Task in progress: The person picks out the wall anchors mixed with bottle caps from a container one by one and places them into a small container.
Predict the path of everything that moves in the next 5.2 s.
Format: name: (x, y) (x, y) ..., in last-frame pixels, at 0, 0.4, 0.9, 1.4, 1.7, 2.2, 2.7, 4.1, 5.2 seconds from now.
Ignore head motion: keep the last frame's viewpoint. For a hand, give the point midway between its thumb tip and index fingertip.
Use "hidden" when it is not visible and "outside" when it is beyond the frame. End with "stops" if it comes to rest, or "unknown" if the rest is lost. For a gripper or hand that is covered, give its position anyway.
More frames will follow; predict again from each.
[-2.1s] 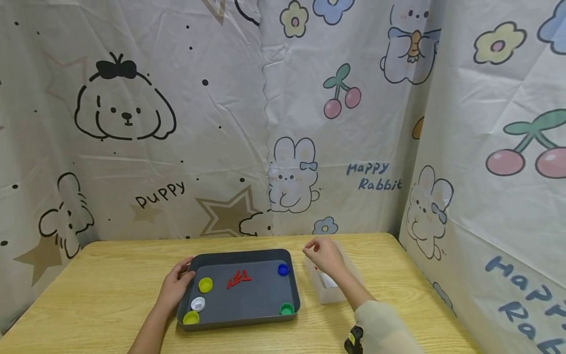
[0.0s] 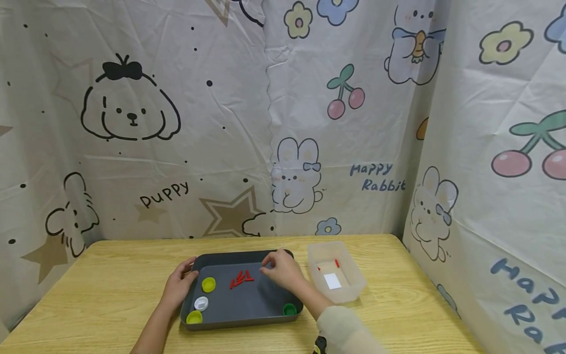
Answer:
red wall anchor: (250, 279) (250, 279) (250, 279) (250, 279) (249, 280) (250, 280) (253, 276) (275, 264) (304, 257)
right hand: (262, 266) (256, 272) (250, 277) (250, 278) (251, 279) (252, 279) (258, 275) (276, 264) (306, 256)

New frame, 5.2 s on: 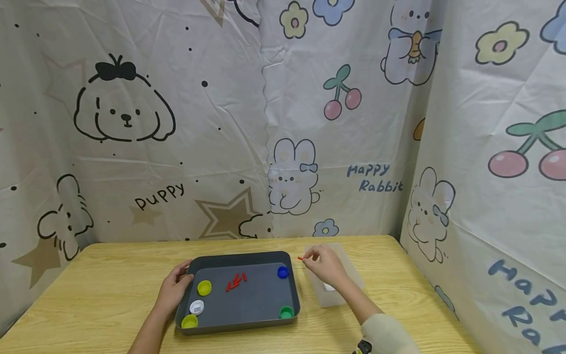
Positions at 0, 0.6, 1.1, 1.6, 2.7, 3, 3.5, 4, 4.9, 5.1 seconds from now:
red wall anchor: (301, 259) (317, 257) (322, 257) (321, 256) (315, 264) stops
right hand: (303, 258) (318, 258) (323, 258) (322, 257) (311, 252) (303, 251) (286, 254) (267, 263) (249, 274) (247, 273)

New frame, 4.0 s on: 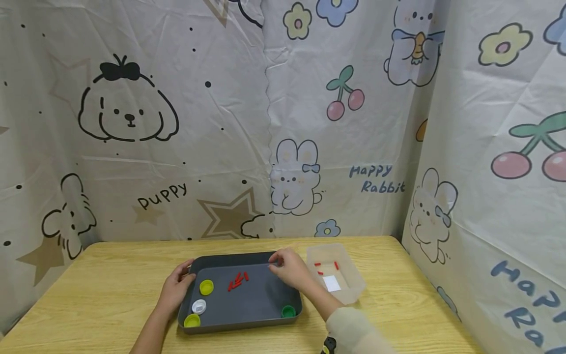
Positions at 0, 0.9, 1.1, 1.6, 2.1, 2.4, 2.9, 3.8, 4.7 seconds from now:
red wall anchor: (247, 276) (247, 276) (247, 276) (246, 277) (246, 277) (249, 275) (251, 274) (278, 259) (326, 252)
right hand: (269, 263) (251, 274) (249, 273) (247, 272) (246, 275) (247, 276) (250, 273) (277, 258) (324, 252)

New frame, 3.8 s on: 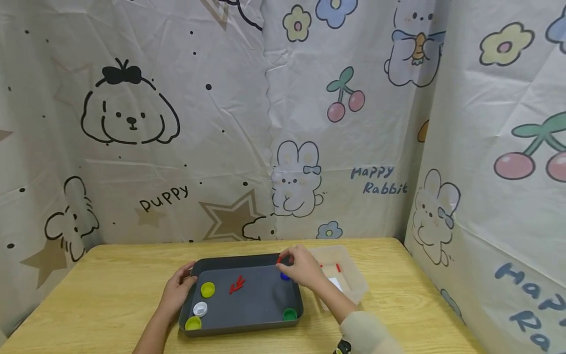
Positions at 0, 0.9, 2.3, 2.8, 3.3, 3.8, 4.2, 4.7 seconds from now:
red wall anchor: (279, 261) (328, 253) (337, 263) (336, 264) (330, 276) stops
right hand: (278, 260) (325, 254) (334, 262) (333, 262) (333, 261) (334, 260) (333, 257) (310, 253)

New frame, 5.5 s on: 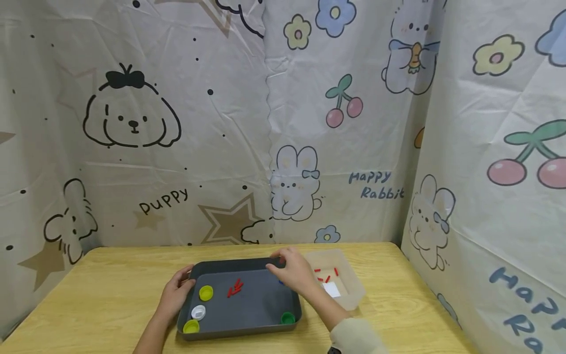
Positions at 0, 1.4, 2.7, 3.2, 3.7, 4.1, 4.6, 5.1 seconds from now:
red wall anchor: (230, 292) (233, 288) (233, 288) (238, 283) (244, 279) (253, 275) (268, 266) (286, 256)
right hand: (268, 260) (232, 289) (231, 290) (235, 284) (243, 278) (250, 275) (265, 267) (282, 256)

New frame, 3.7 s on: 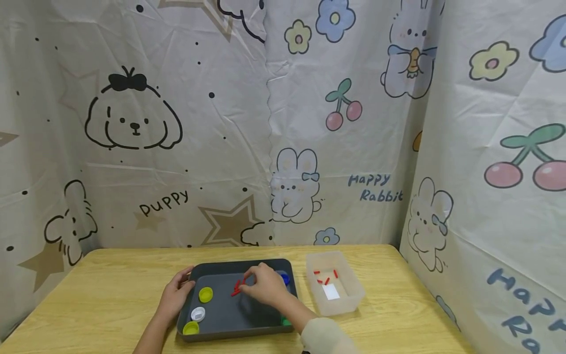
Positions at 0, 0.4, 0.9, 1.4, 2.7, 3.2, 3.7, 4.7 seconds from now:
red wall anchor: (244, 280) (253, 277) (268, 268) (286, 258) (327, 253) (330, 256) stops
right hand: (242, 280) (250, 277) (265, 268) (282, 258) (323, 253) (327, 255) stops

